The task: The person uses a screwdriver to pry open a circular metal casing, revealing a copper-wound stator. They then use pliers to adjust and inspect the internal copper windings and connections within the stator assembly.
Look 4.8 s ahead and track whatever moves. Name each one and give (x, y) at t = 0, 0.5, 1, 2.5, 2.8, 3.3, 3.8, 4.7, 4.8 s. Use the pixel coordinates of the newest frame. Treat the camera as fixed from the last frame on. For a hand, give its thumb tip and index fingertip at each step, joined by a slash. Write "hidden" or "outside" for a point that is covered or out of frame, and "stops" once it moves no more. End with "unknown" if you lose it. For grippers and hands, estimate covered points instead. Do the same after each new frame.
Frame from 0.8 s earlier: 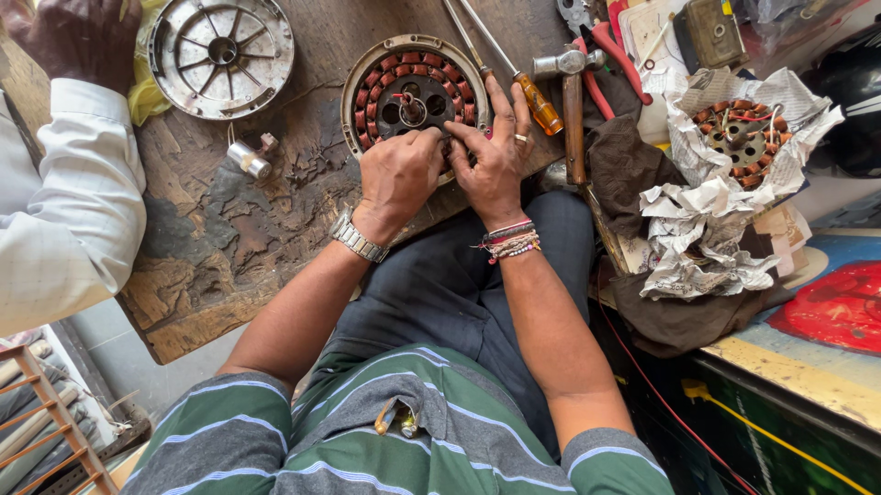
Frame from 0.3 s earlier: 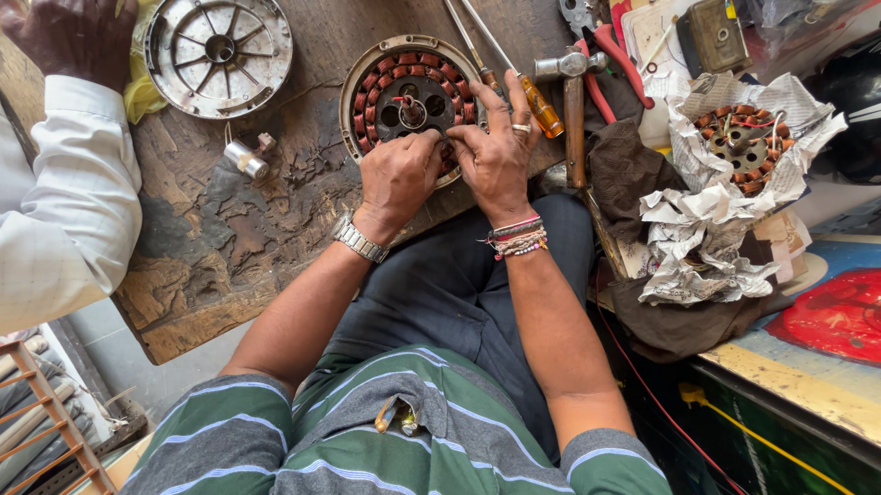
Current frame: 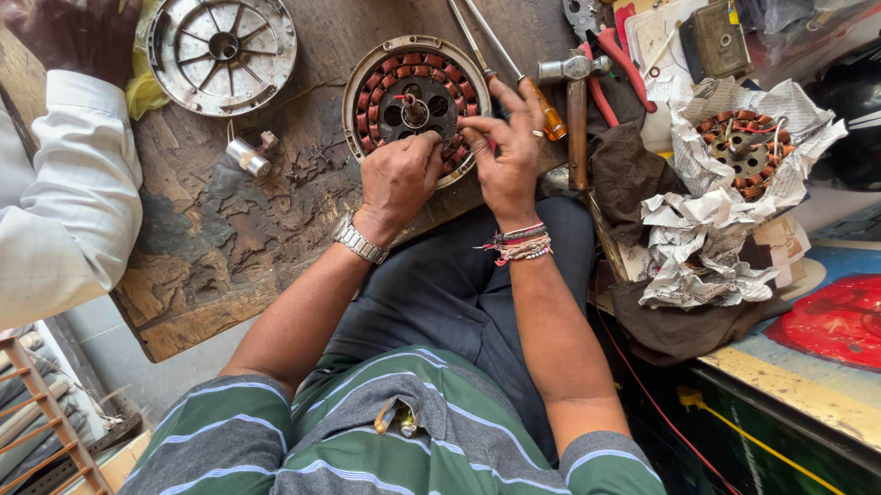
left hand: (441, 147)/(436, 140) (442, 148)/(439, 139) (445, 144)/(441, 141) (443, 147)/(440, 148) (444, 147)/(443, 140) (443, 148)/(442, 148) (446, 150)/(446, 140) (456, 152)/(452, 134) (449, 150)/(455, 134)
right hand: (462, 132)/(465, 121) (454, 144)/(453, 131) (454, 140)/(457, 131) (458, 149)/(461, 135) (459, 150)/(461, 139) stops

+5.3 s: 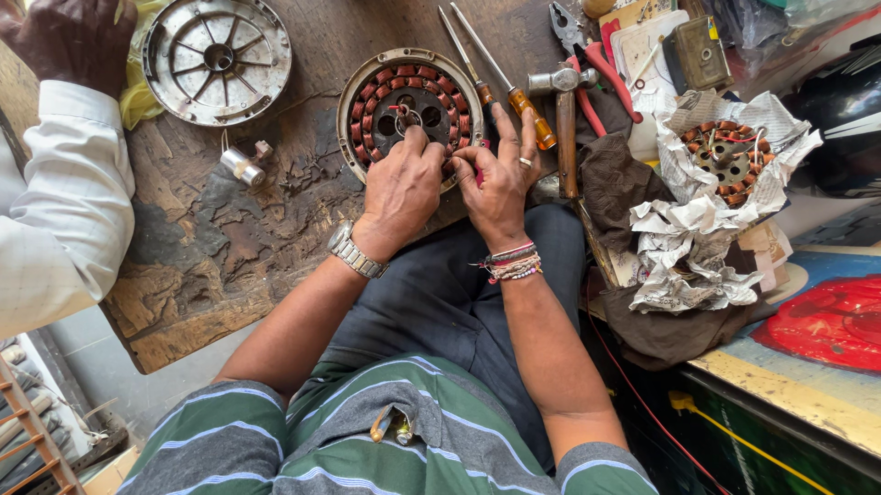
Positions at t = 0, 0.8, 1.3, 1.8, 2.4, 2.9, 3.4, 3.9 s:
left hand: (438, 165)/(434, 160) (434, 160)/(439, 142) (311, 163)/(311, 157) (449, 166)/(434, 151) (430, 147)/(415, 153) (452, 150)/(441, 152) (454, 164)/(432, 150) (432, 162)/(427, 160)
right hand: (451, 160)/(460, 157) (468, 162)/(465, 145) (493, 157)/(496, 138) (478, 159)/(481, 150) (482, 155)/(484, 147) stops

